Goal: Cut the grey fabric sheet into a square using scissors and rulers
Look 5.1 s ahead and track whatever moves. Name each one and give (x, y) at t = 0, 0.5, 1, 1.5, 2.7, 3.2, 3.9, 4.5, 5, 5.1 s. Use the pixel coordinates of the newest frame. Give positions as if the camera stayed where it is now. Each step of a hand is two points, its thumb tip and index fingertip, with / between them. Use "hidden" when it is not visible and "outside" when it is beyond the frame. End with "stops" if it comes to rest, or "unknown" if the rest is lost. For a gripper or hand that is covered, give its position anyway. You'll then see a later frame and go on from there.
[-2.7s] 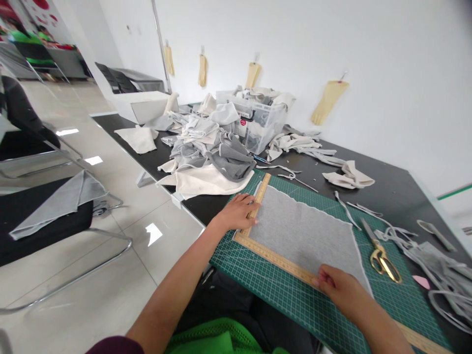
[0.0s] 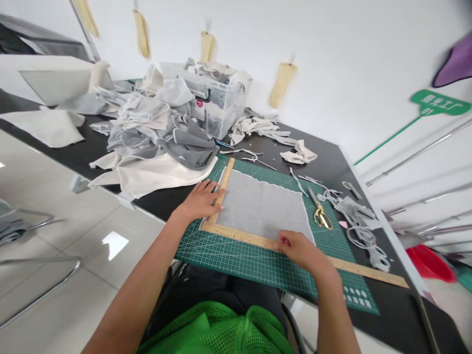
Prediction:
pink tailor's chalk: (343, 224) (343, 224) (343, 224) (343, 224) (340, 220) (324, 215) (295, 206) (218, 183) (214, 188) (215, 189)
right hand: (276, 245)/(281, 249) (276, 245)/(282, 249) (276, 245)/(282, 249) (275, 244)/(282, 250) (340, 222)/(336, 223) unknown

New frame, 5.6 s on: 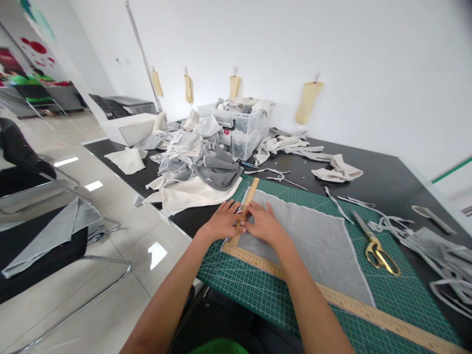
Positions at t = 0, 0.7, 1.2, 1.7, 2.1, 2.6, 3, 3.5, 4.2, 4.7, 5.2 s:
pink tailor's chalk: hidden hidden (236, 210) (235, 209) (245, 188) (249, 188) (249, 188) (249, 188) (249, 186) (247, 188) (246, 191)
left hand: (244, 230)/(247, 212) (243, 230)/(248, 214) (240, 219)/(242, 205) (237, 209)/(237, 210) (247, 189)/(246, 185) (250, 185)/(250, 187) (252, 185)/(250, 190) (250, 189)/(252, 189) (249, 187)/(251, 187) (249, 187)/(251, 188) (246, 193)/(248, 194)

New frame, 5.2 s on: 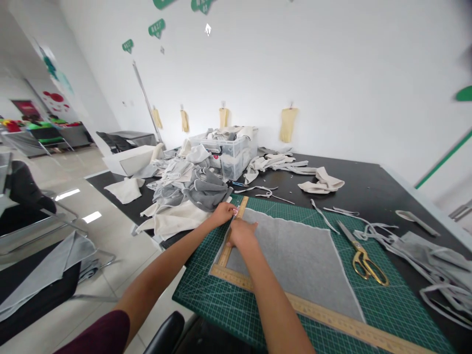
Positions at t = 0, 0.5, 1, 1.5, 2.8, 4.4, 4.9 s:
pink tailor's chalk: (235, 210) (228, 228) (220, 246) (214, 259) (221, 237) (227, 252) (240, 268)
left hand: (235, 212)/(238, 213) (227, 229)/(231, 231) (221, 248)/(223, 250) (215, 261)/(219, 261) (222, 239)/(224, 241) (226, 251)/(230, 250) (235, 271)/(242, 262)
right hand: (229, 246)/(231, 226) (229, 245)/(231, 227) (230, 246)/(232, 227) (230, 234)/(233, 227) (230, 235)/(233, 228) (230, 233)/(233, 226) (230, 245)/(234, 226)

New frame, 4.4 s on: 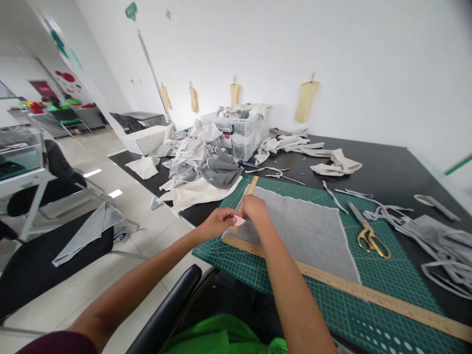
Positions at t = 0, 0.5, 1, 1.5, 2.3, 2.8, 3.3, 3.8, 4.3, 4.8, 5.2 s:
pink tailor's chalk: (238, 220) (250, 232) (250, 229) (261, 217) (319, 256) (320, 259) (319, 259) (319, 259) (318, 259) (314, 255) (311, 245)
left hand: (237, 220)/(241, 219) (246, 234)/(252, 228) (246, 229)/(253, 223) (264, 241)/(254, 218) (280, 263)/(275, 241) (279, 260)/(271, 252) (279, 260)/(271, 250) (279, 261)/(272, 251) (279, 260)/(272, 252) (277, 257)/(272, 252) (277, 257)/(272, 254)
right hand: (240, 206)/(243, 201) (240, 217)/(244, 201) (251, 198)/(250, 198) (258, 211)/(261, 216) (303, 268)/(303, 260) (302, 270)/(308, 272) (302, 270)/(308, 271) (302, 270)/(309, 272) (302, 270)/(308, 271) (296, 261)/(301, 262) (306, 244)/(308, 247)

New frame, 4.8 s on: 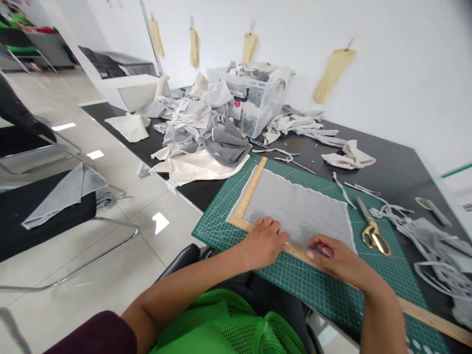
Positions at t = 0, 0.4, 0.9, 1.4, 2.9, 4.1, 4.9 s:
pink tailor's chalk: (327, 251) (325, 241) (368, 247) (367, 255) (365, 263) (364, 266) (364, 268)
right hand: (308, 254)/(309, 254) (322, 239)/(320, 240) (367, 249)/(367, 244) (363, 252)/(366, 252) (365, 261)/(370, 278) (365, 263)/(365, 279) (364, 263)/(367, 281)

